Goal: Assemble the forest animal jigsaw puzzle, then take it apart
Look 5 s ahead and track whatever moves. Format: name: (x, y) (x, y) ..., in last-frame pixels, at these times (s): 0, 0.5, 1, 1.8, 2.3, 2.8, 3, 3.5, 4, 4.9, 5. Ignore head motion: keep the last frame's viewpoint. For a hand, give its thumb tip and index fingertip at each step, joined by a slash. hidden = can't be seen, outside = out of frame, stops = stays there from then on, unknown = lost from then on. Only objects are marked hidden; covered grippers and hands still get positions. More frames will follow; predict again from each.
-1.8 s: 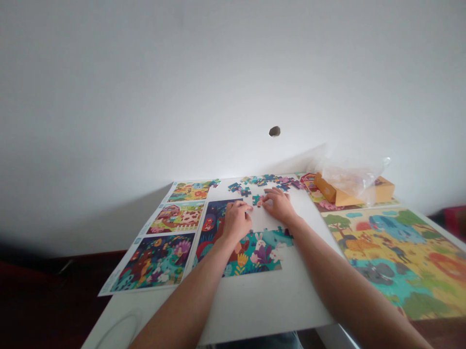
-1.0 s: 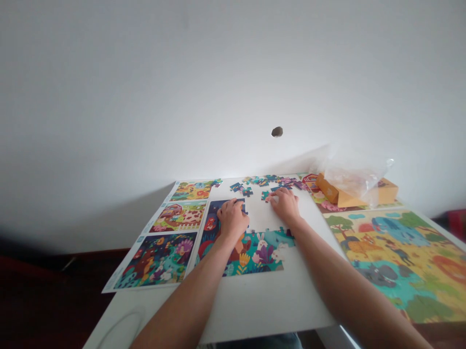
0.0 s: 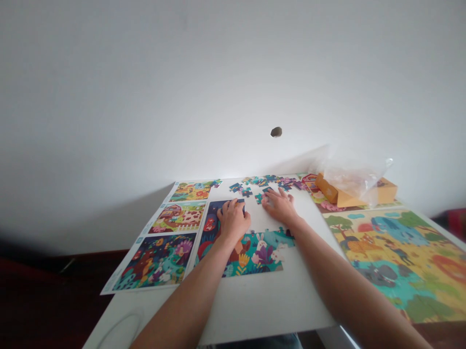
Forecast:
white and teal rabbit puzzle piece: hidden hidden hidden hidden hidden hidden hidden hidden (265, 189) (254, 189) (251, 194)
left hand: (244, 213)/(245, 204) (245, 213)/(245, 205) (244, 213)/(246, 205) (244, 213)/(246, 205) (245, 213)/(246, 205) (245, 213)/(246, 205) (245, 213)/(246, 205) (245, 213)/(246, 205) (245, 214)/(247, 205) (250, 202)/(247, 191) (248, 201)/(248, 195)
right hand: (264, 202)/(264, 193) (266, 195)/(271, 192) (262, 194)/(261, 189) (264, 192)/(266, 187) (265, 189)/(265, 187) (268, 190)/(269, 189) (275, 185)/(276, 185) (264, 192)/(261, 188) (265, 193)/(265, 185) (260, 191)/(264, 195) (257, 198)/(259, 200)

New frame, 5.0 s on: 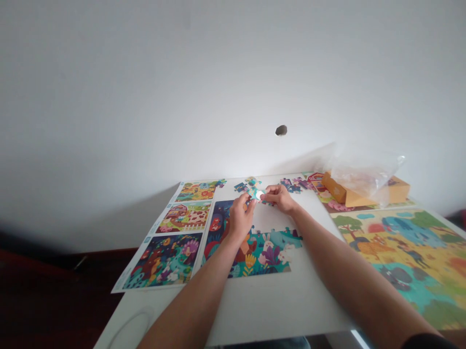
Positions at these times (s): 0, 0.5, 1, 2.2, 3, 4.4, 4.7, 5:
left hand: (254, 200)/(253, 194) (252, 200)/(248, 190) (254, 199)/(248, 191) (253, 203)/(251, 190) (260, 204)/(258, 195) (262, 205)/(263, 202) (255, 201)/(255, 196) (253, 200)/(250, 191)

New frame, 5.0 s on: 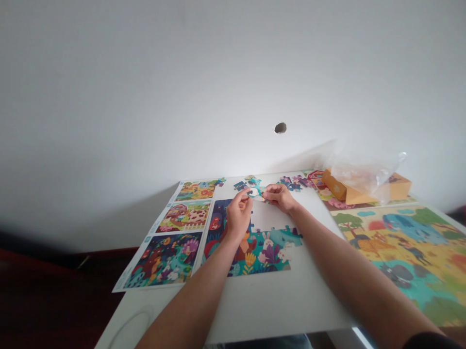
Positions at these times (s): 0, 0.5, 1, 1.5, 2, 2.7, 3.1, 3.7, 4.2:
left hand: (252, 199)/(250, 189) (263, 203)/(258, 191) (263, 204)/(263, 192) (263, 204)/(262, 192) (260, 202)/(258, 193) (257, 203)/(255, 190) (256, 203)/(256, 192) (254, 202)/(251, 188) (255, 203)/(251, 188)

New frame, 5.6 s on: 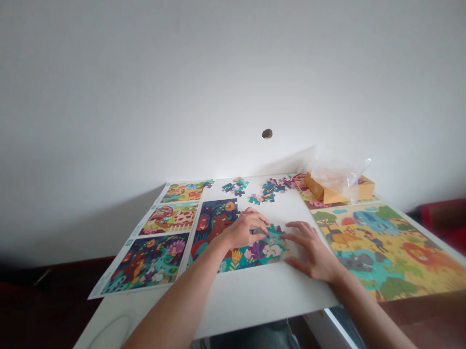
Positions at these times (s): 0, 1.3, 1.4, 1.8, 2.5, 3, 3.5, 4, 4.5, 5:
teal and pink puzzle piece: (255, 199) (255, 199) (255, 199) (255, 199) (255, 199) (255, 199) (255, 199) (253, 198) (244, 199) (241, 201)
left hand: (266, 236)/(269, 237) (269, 248)/(273, 248) (269, 248)/(273, 248) (269, 248)/(273, 248) (269, 247)/(272, 248) (269, 247)/(273, 248) (237, 211)/(242, 204) (232, 212)/(238, 205) (238, 204)/(238, 198) (236, 198)/(238, 195)
right hand: (291, 261)/(282, 239) (289, 259)/(286, 246) (289, 259)/(286, 246) (290, 260)/(285, 250) (291, 258)/(286, 254) (291, 254)/(285, 252) (265, 214)/(263, 211) (257, 203)/(254, 198) (247, 205)/(248, 194) (248, 204)/(244, 194)

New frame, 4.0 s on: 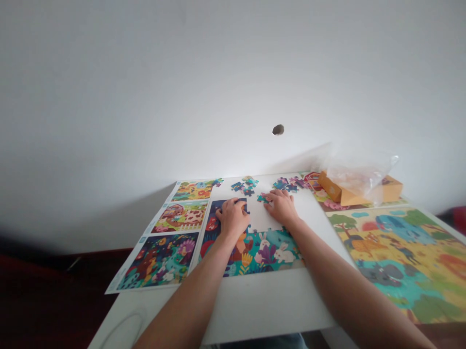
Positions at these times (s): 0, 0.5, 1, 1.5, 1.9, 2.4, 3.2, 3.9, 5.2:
teal and pink puzzle piece: (263, 198) (254, 199) (251, 201) (264, 196) (265, 198) (265, 199) (260, 193) stops
dark blue puzzle piece: (279, 197) (279, 197) (279, 197) hidden hidden hidden (274, 195) (270, 191) (268, 199)
left hand: (241, 212)/(246, 204) (247, 203)/(247, 197) (245, 198)/(247, 194) (236, 206)/(241, 199) (239, 209)/(248, 208) (241, 210)/(248, 209) (241, 210)/(249, 209) (248, 208)/(249, 200) (243, 201)/(245, 196)
right hand: (266, 203)/(263, 197) (256, 205)/(257, 194) (257, 204)/(253, 194) (269, 194)/(268, 192) (272, 197)/(271, 196) (271, 200)/(269, 199) (275, 199)/(279, 192) (273, 196)/(272, 192) (274, 199)/(275, 196)

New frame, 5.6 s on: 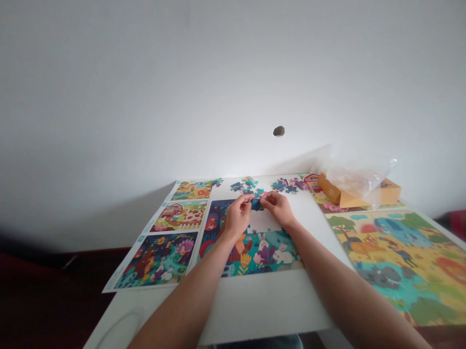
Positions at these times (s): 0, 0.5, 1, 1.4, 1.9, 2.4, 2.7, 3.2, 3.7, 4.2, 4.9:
left hand: (249, 203)/(253, 197) (249, 204)/(251, 199) (248, 200)/(247, 199) (250, 201)/(250, 194) (234, 203)/(241, 195) (250, 204)/(252, 202) (250, 203)/(249, 203) (250, 206)/(251, 203) (241, 202)/(245, 199) (252, 206)/(253, 199) (244, 211)/(248, 205)
right hand: (261, 201)/(262, 201) (275, 195)/(272, 194) (260, 201)/(258, 204) (263, 199)/(261, 203) (264, 199)/(260, 198) (261, 201)/(257, 198) (262, 203)/(260, 195) (264, 199)/(261, 195) (265, 201)/(259, 198) (265, 201)/(259, 198) (264, 208)/(260, 206)

